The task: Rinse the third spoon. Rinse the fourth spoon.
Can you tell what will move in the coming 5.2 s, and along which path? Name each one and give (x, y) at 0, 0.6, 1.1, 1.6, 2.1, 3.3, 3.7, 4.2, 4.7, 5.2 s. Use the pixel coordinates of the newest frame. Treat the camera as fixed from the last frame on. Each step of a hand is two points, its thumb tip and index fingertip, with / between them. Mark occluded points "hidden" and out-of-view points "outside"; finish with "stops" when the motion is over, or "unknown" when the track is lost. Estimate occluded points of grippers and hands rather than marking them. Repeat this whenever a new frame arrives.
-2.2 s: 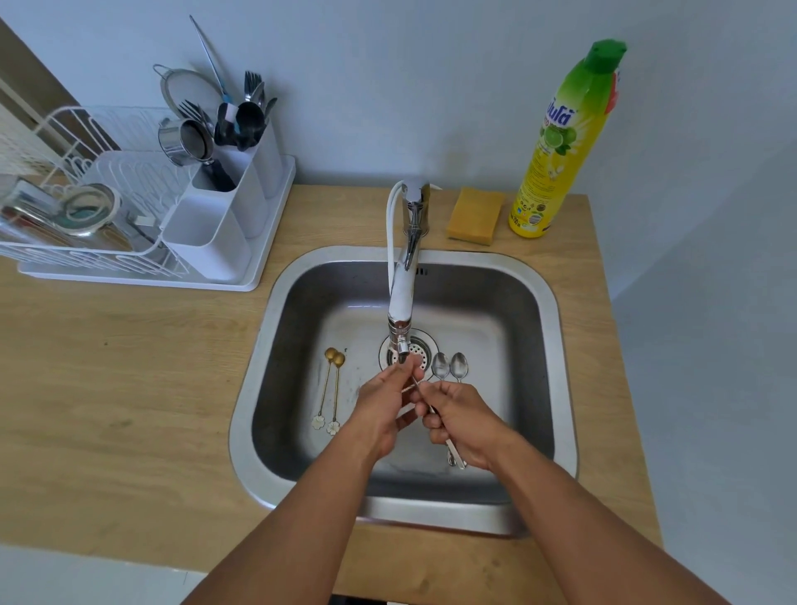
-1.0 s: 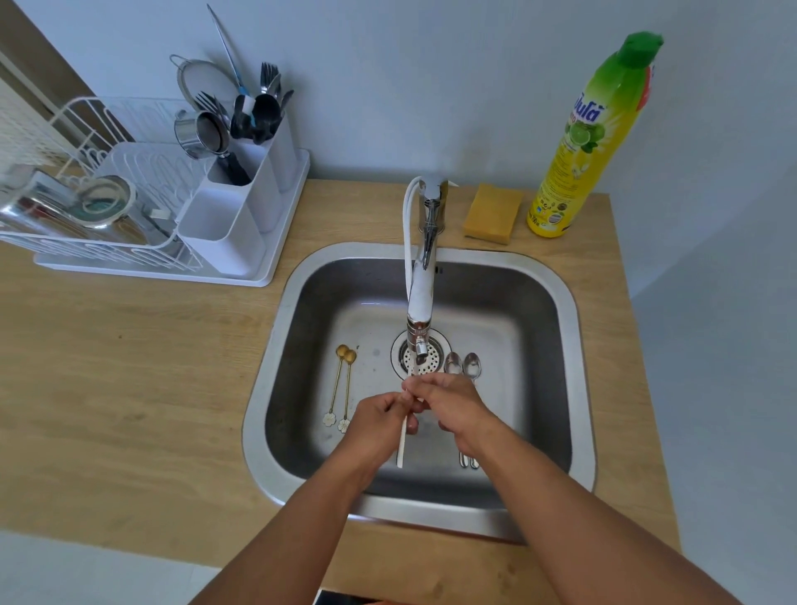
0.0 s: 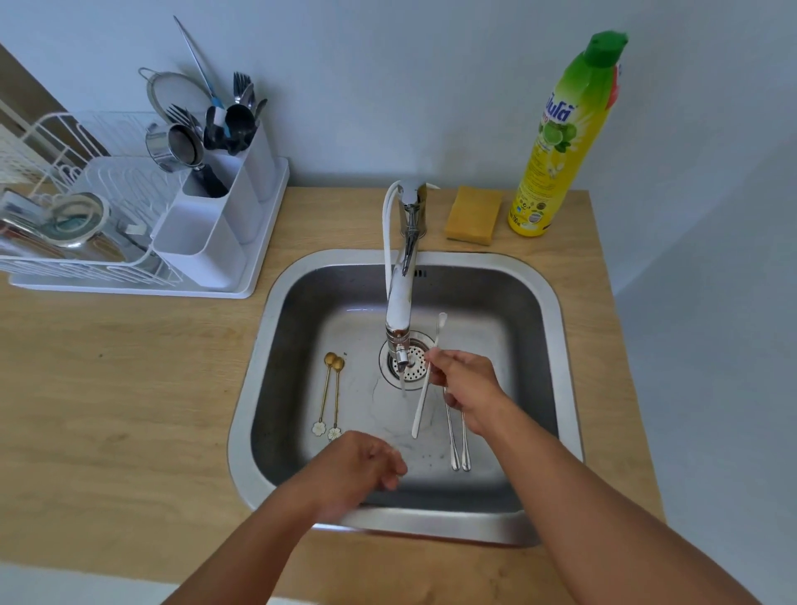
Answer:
thin silver stirring spoon: (428, 374) (402, 425) (381, 379) (456, 400) (459, 415) (466, 395) stops
gold flower-handled spoon: (336, 398) (336, 398) (336, 398) (336, 398) (328, 382) (416, 408) (421, 423) (423, 433) (412, 433) (417, 429)
left hand: (387, 452)/(403, 472) (402, 368)/(407, 377) (374, 343)/(370, 346) (362, 374)/(352, 372) (338, 401)/(334, 409) (416, 420)/(420, 427) (421, 382)/(417, 386) (407, 382)/(412, 391) (400, 379)/(411, 384) (414, 379)/(411, 380)
right hand: (427, 350)/(424, 360) (403, 386)/(393, 402) (422, 404)/(422, 420) (471, 394)/(465, 407) (482, 412)/(475, 419) (408, 394)/(409, 407) (413, 400)/(422, 419) (412, 401)/(417, 421) (411, 396)/(416, 418) (414, 393)/(411, 411)

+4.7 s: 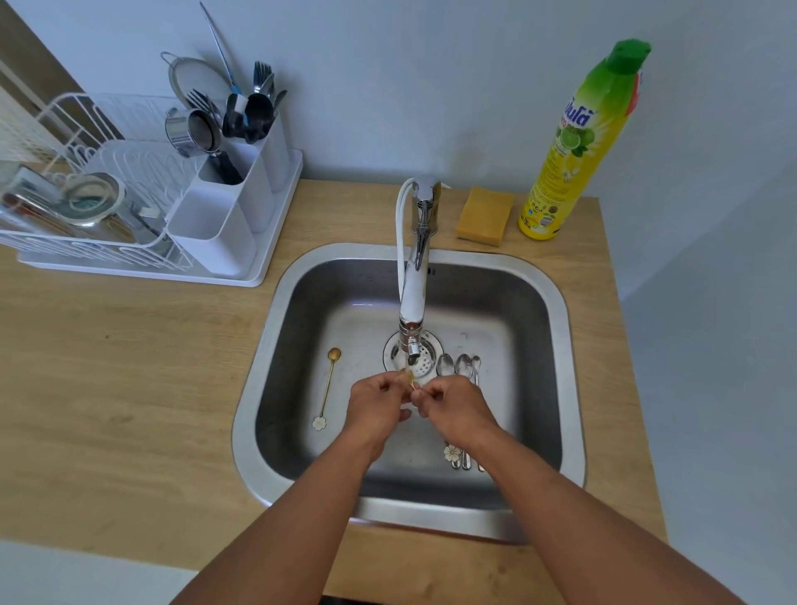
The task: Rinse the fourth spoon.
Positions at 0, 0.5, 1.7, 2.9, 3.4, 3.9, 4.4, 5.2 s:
gold flower-handled spoon: (431, 417) (433, 417) (435, 411) (395, 403) (395, 391) (407, 401) (408, 414) (486, 409)
left hand: (404, 374)/(414, 379) (418, 374)/(414, 375) (416, 377)/(426, 387) (396, 360)/(414, 367) (392, 350)/(404, 353) (413, 376)/(419, 385) (405, 389)/(416, 397) (325, 386)/(320, 389)
right hand: (414, 392)/(419, 413) (417, 388)/(414, 406) (427, 390)/(426, 403) (406, 390)/(399, 407) (394, 401)/(395, 409) (412, 372)/(407, 378) (402, 377)/(398, 383) (491, 386)/(498, 390)

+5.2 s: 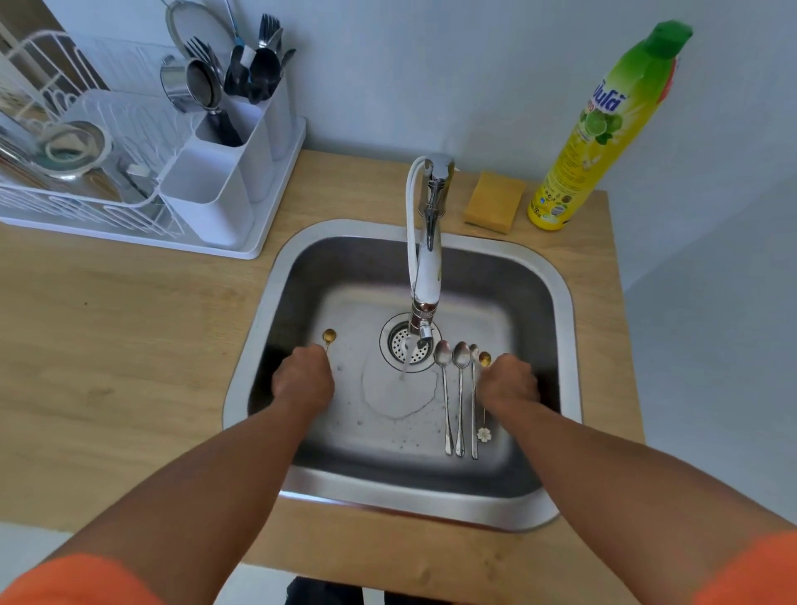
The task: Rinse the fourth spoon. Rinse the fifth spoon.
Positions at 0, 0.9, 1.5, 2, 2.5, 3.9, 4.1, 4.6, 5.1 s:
gold flower-handled spoon: (323, 364) (400, 391) (413, 408) (421, 407) (420, 402) (428, 401) (424, 392) (427, 388) (426, 384)
left hand: (319, 368)/(314, 370) (396, 390)/(397, 402) (411, 358)/(405, 362) (403, 369)/(402, 365) (399, 352)/(410, 359) (405, 350)/(416, 345) (416, 359)/(412, 356) (403, 337)/(418, 343) (403, 331)/(415, 344)
right hand: (489, 375)/(495, 380) (398, 363)/(397, 382) (407, 378)/(407, 391) (408, 378)/(404, 392) (403, 374)/(399, 390) (419, 370)/(408, 382) (415, 370)/(411, 385) (419, 362)/(413, 377) (420, 362)/(409, 375)

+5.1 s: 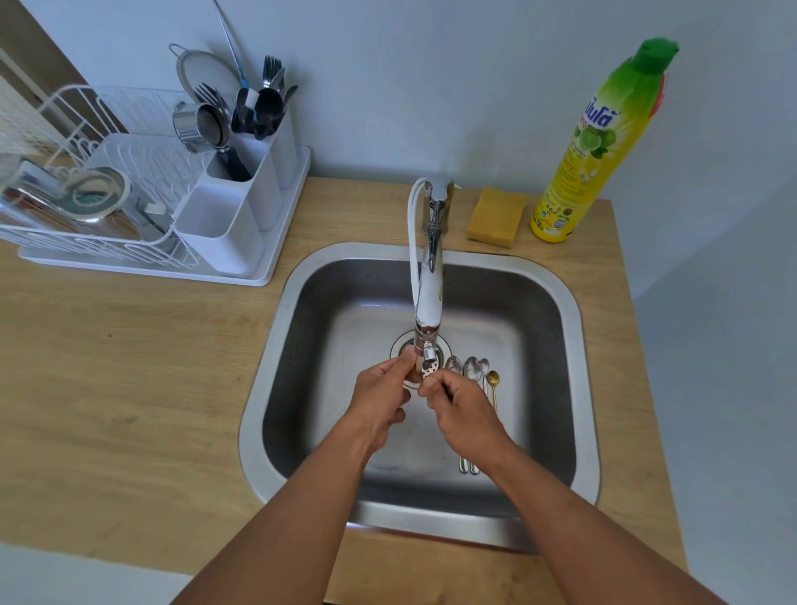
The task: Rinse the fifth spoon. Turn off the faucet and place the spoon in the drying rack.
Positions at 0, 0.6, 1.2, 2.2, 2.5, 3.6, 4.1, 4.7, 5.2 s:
gold flower-handled spoon: (435, 403) (430, 411) (423, 403) (419, 407) (409, 381) (501, 416) (498, 420) (499, 407) (499, 407)
left hand: (411, 350)/(424, 362) (411, 382)/(422, 389) (422, 388)/(430, 395) (401, 358)/(406, 364) (389, 338)/(388, 342) (386, 415)/(384, 412) (362, 376)/(359, 376) (404, 180)/(423, 153) (408, 231)/(434, 195)
right hand: (429, 381)/(418, 394) (428, 372)/(418, 389) (416, 364)/(410, 370) (402, 369)/(405, 388) (417, 390)/(420, 409) (507, 414)/(505, 411) (506, 418)/(509, 406) (479, 432)/(479, 421) (474, 430)/(475, 425)

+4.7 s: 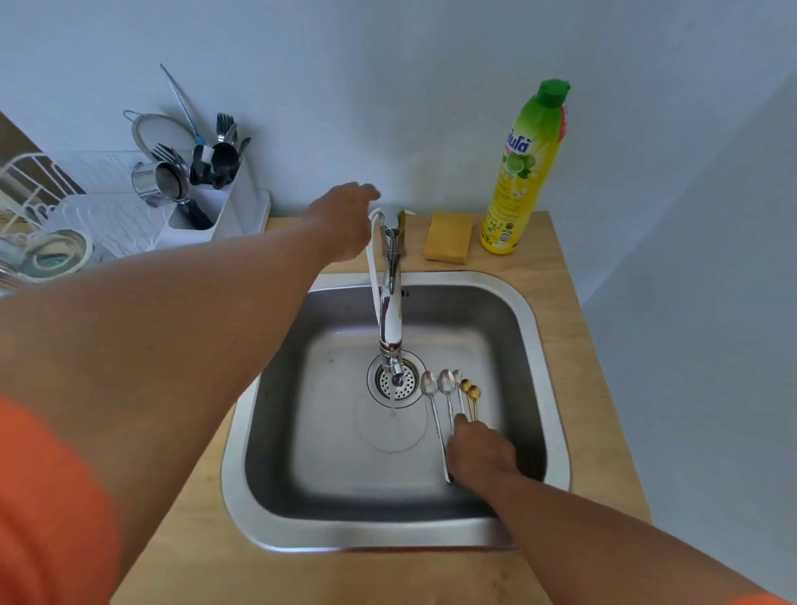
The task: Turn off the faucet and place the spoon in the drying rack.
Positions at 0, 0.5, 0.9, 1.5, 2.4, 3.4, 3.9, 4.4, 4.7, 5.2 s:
long silver spoon: (437, 425) (437, 425) (437, 425) (439, 425) (398, 435) (116, 187) (157, 277) (134, 280) stops
long silver spoon: (451, 412) (451, 412) (451, 412) (451, 412) (443, 443) (383, 436) (359, 420) (277, 280) (166, 157) (198, 228)
left hand: (357, 213)/(372, 188) (366, 259)/(387, 223) (343, 357)/(344, 365) (436, 414)/(414, 424) (401, 429)/(393, 437) (112, 181)/(110, 187) (159, 277)/(145, 280) (233, 353)/(226, 360) (243, 375)/(240, 370) (244, 393)/(249, 389)
right hand: (459, 440)/(458, 430) (453, 439)/(455, 434) (456, 427)/(458, 426) (454, 423)/(459, 426) (436, 437)/(446, 439) (379, 447)/(386, 446) (353, 430)/(359, 433) (266, 296)/(268, 304) (155, 178)/(156, 189) (198, 268)/(188, 281)

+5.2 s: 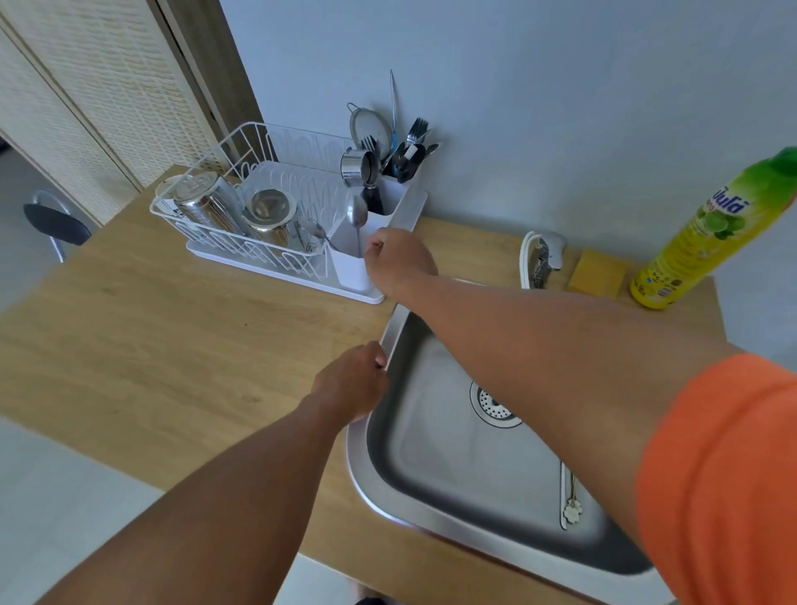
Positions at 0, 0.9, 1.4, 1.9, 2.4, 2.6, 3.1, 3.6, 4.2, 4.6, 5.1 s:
thin silver stirring spoon: (562, 489) (562, 489) (562, 489) (655, 437) (583, 454) (539, 420) (421, 257) (371, 239) (367, 244) (328, 248) (328, 248)
gold flower-handled spoon: (572, 489) (572, 489) (572, 489) (660, 439) (628, 458) (609, 459) (564, 474) (572, 476) (469, 413) (391, 204) (377, 243)
left hand: (381, 366)/(383, 363) (501, 427)/(495, 427) (564, 446)/(539, 446) (560, 449)/(549, 450) (527, 447)/(518, 449) (494, 411)/(480, 414) (397, 244)/(386, 257) (360, 225)/(349, 232) (357, 252)/(355, 242) (371, 345)/(372, 332) (405, 406)/(411, 399)
right hand: (379, 247)/(367, 256) (565, 458)/(561, 456) (576, 462)/(576, 464) (580, 460)/(578, 462) (564, 466)/(567, 467) (553, 466)/(556, 471) (536, 470)/(535, 472) (560, 468)/(554, 464) (452, 408)/(458, 408) (404, 183)/(404, 189) (400, 235)/(387, 248)

